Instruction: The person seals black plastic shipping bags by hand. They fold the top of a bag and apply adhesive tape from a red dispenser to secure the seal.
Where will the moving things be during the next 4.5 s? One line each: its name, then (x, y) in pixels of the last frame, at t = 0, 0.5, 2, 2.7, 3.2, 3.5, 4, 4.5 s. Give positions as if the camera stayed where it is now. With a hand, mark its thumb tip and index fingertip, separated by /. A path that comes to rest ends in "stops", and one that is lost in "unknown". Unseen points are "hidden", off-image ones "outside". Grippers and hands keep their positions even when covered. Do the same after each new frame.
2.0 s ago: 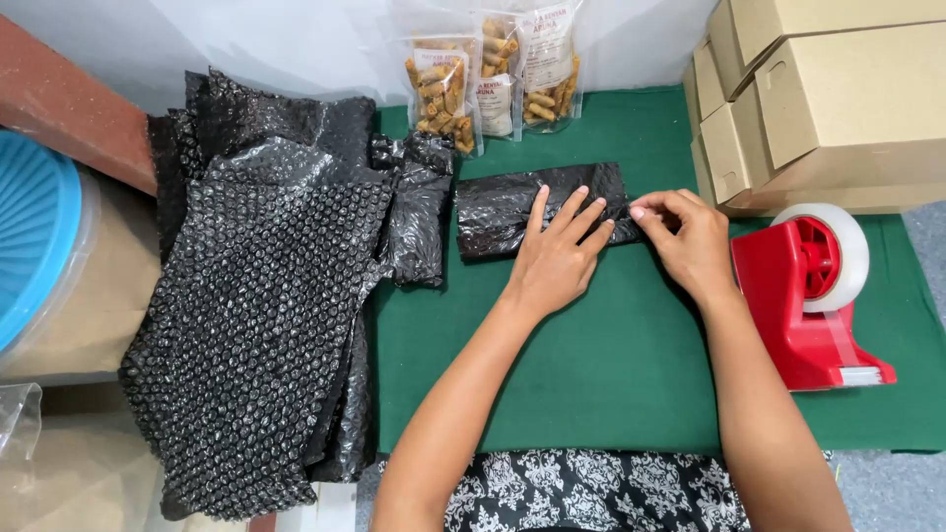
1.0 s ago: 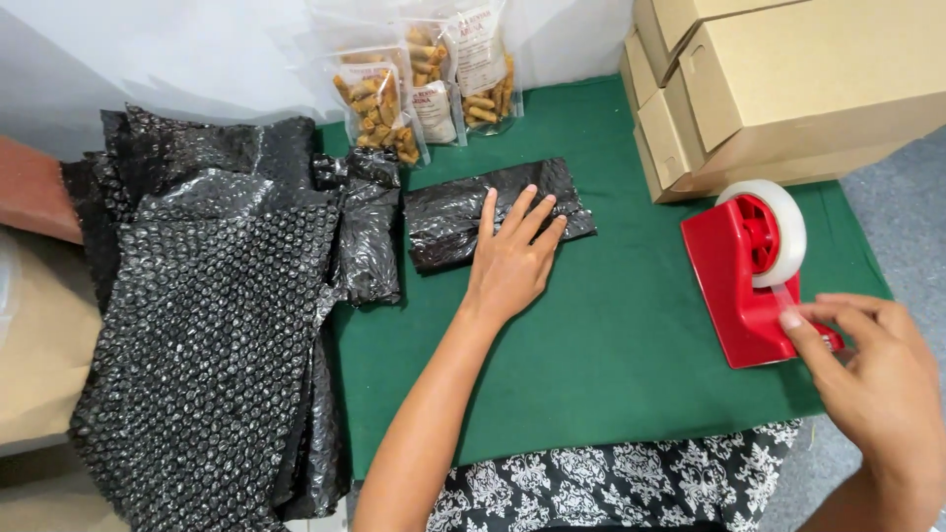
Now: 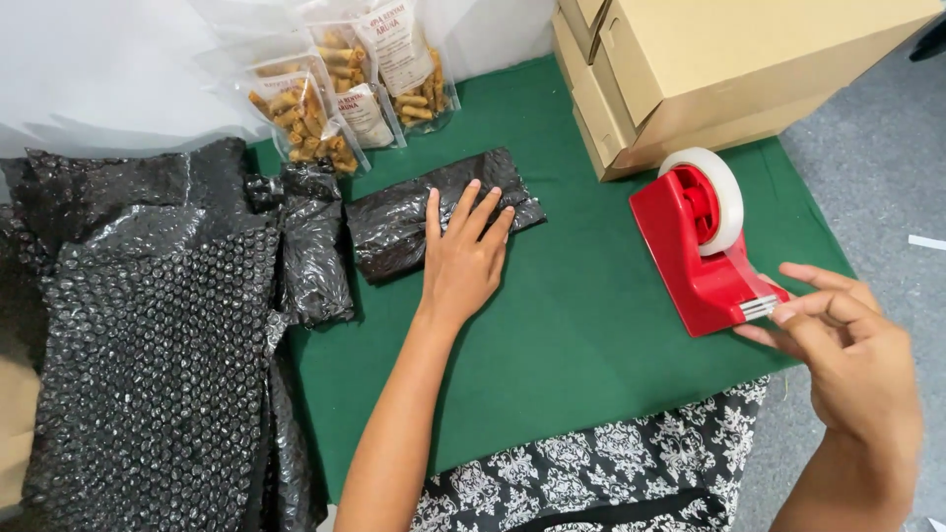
small piece of clear tape: (774, 312) (761, 320) (485, 174) (487, 206) hidden hidden hidden hidden
left hand: (499, 233)/(511, 211) (500, 232)/(511, 213) (460, 219)/(460, 204) (472, 209)/(448, 193) (470, 210)/(447, 192) (476, 219)/(461, 219) (472, 214)/(455, 223) (472, 214)/(459, 212)
right hand: (780, 310)/(781, 324) (764, 324)/(763, 325) (493, 183)/(500, 106) (494, 204)/(516, 125) (506, 187)/(527, 120) (513, 186)/(531, 120) (514, 193)/(526, 127) (498, 192)/(523, 127)

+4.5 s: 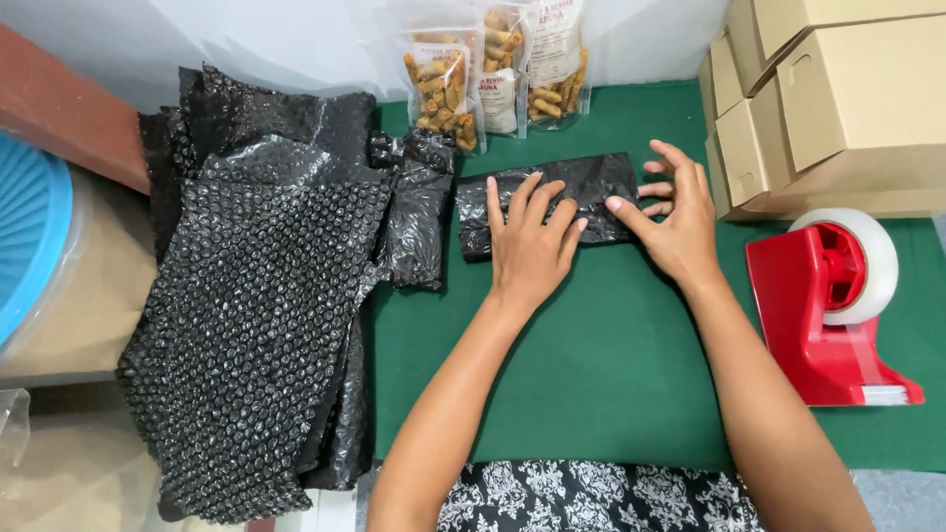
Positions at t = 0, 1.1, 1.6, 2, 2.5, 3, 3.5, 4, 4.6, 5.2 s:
right hand: (613, 203)/(657, 144) (638, 185)/(641, 181) (639, 180)/(641, 182) (638, 181)/(645, 175) (632, 182)/(642, 175) (623, 192)/(623, 184) (606, 206)/(604, 201) (606, 203)/(602, 199) (605, 210)/(606, 197) (603, 216)/(632, 177)

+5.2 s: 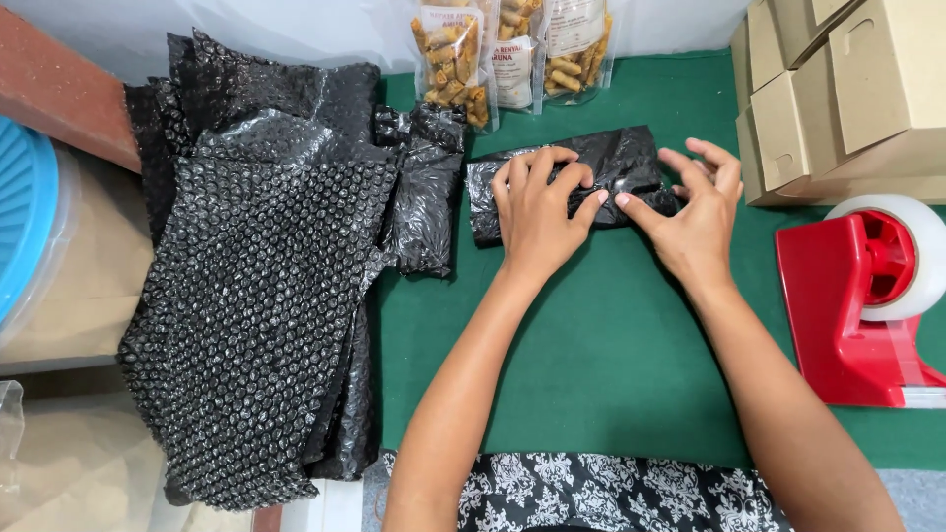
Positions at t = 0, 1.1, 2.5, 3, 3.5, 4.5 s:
black plastic-wrapped package: (563, 183) (564, 184) (565, 179) (613, 180) stops
left hand: (596, 194)/(582, 190) (597, 192)/(585, 187) (530, 179)/(524, 161) (568, 208)/(553, 191) (540, 234)/(536, 220) (562, 227)/(554, 219)
right hand: (623, 200)/(655, 158) (673, 174)/(651, 165) (629, 191)/(632, 167) (605, 206)/(604, 177) (608, 204)/(607, 172) (621, 194)/(606, 182)

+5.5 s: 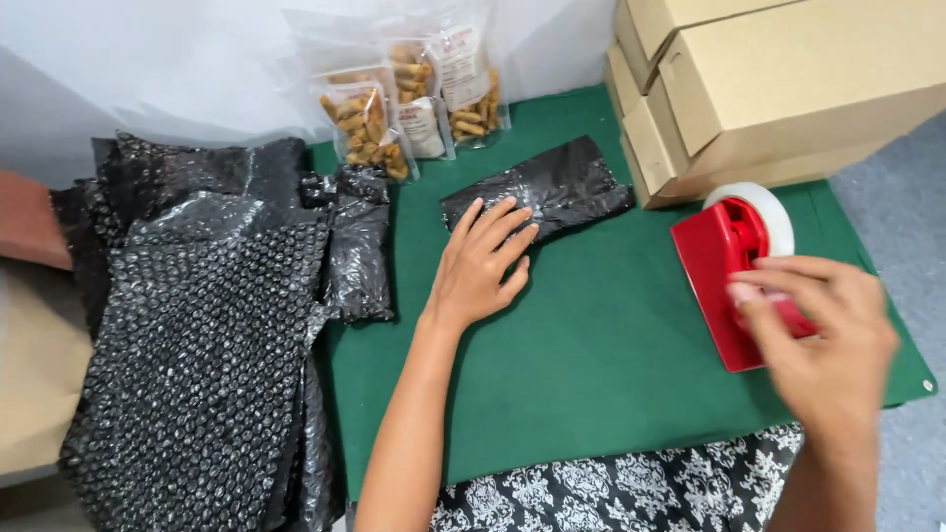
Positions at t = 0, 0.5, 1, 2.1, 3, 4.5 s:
small piece of clear tape: hidden (785, 320) (805, 335) (799, 364) (587, 258) (504, 220)
left hand: (526, 253)/(536, 229) (522, 254)/(536, 231) (521, 252)/(535, 229) (519, 253)/(535, 230) (493, 233)/(484, 230) (478, 247)/(470, 249)
right hand: (739, 287)/(745, 279) (792, 332)/(790, 328) (814, 338)/(808, 349) (804, 371)/(804, 370) (589, 268)/(598, 248) (504, 220)/(513, 198)

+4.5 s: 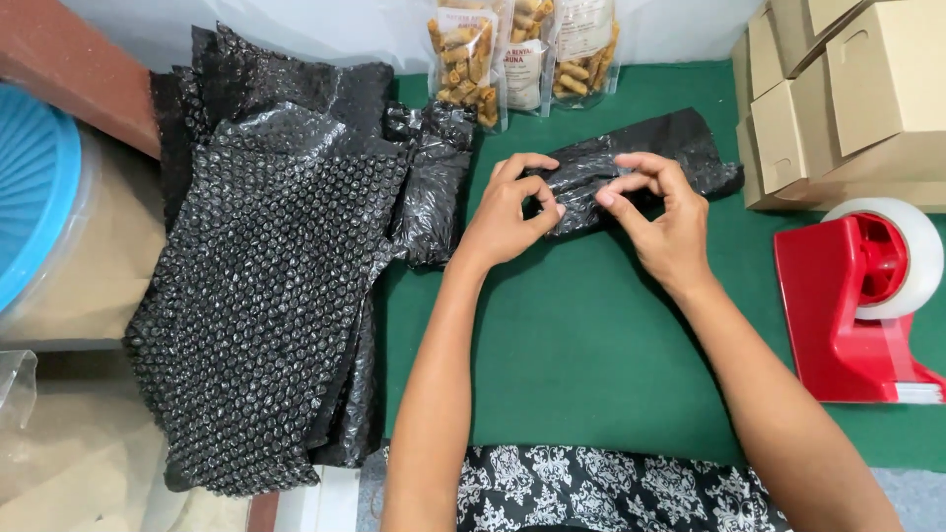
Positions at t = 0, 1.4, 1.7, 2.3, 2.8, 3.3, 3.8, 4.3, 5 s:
black plastic-wrapped package: (628, 171) (627, 182) (626, 183) (626, 182) (625, 181) (631, 178) (610, 203) (596, 199) (590, 188)
small piece of clear tape: (600, 191) (561, 199) (561, 198) (560, 204) (560, 202) hidden hidden hidden hidden
left hand: (558, 215)/(549, 215) (552, 213)/(547, 211) (552, 213)/(547, 211) (553, 213)/(548, 211) (551, 214)/(547, 212) (552, 211)/(568, 196) (564, 182)/(550, 148) (605, 230)/(606, 167) (592, 268)/(586, 269)
right hand: (600, 190)/(616, 168) (568, 200)/(569, 201) (569, 200)/(569, 199) (565, 213)/(566, 198) (565, 209)/(580, 161) (589, 177)/(591, 162) (653, 186)/(655, 164) (636, 211)/(646, 203) (628, 213)/(645, 215)

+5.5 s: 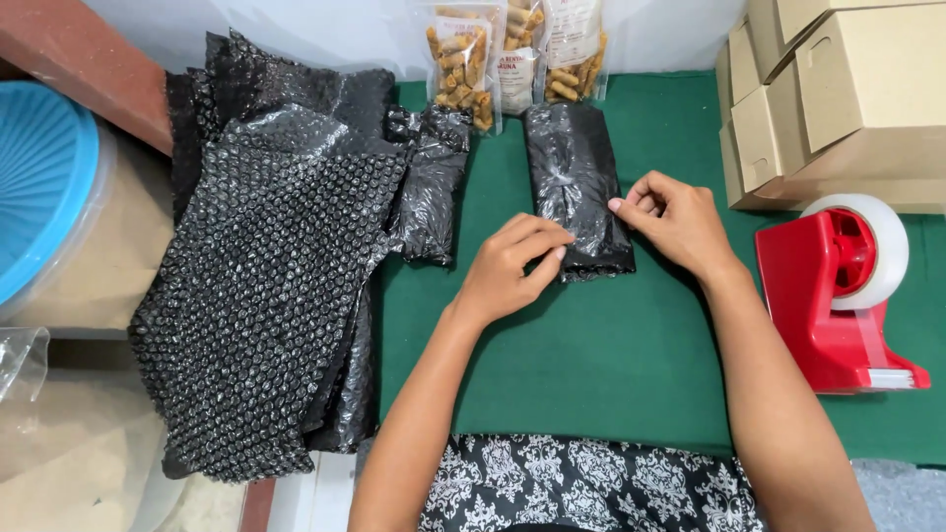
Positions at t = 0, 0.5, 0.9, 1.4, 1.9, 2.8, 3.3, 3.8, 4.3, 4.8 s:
black plastic-wrapped package: (579, 189) (575, 192) (573, 189) (569, 184) (568, 180) (563, 177) (559, 174) (562, 174) stops
left hand: (560, 248)/(575, 246) (531, 280)/(545, 274) (536, 257)/(543, 257) (530, 244)/(532, 244) (550, 253)/(541, 254) (561, 249)/(535, 254) (561, 249)/(537, 253) (538, 249)/(526, 242) (539, 242)/(504, 228) (532, 252)/(524, 245)
right hand: (617, 210)/(630, 209) (645, 268)/(617, 265) (647, 272)/(615, 261) (589, 264)/(595, 253) (593, 254)/(599, 248) (592, 252)/(605, 236) (605, 240)/(620, 221) (604, 237)/(617, 229) stops

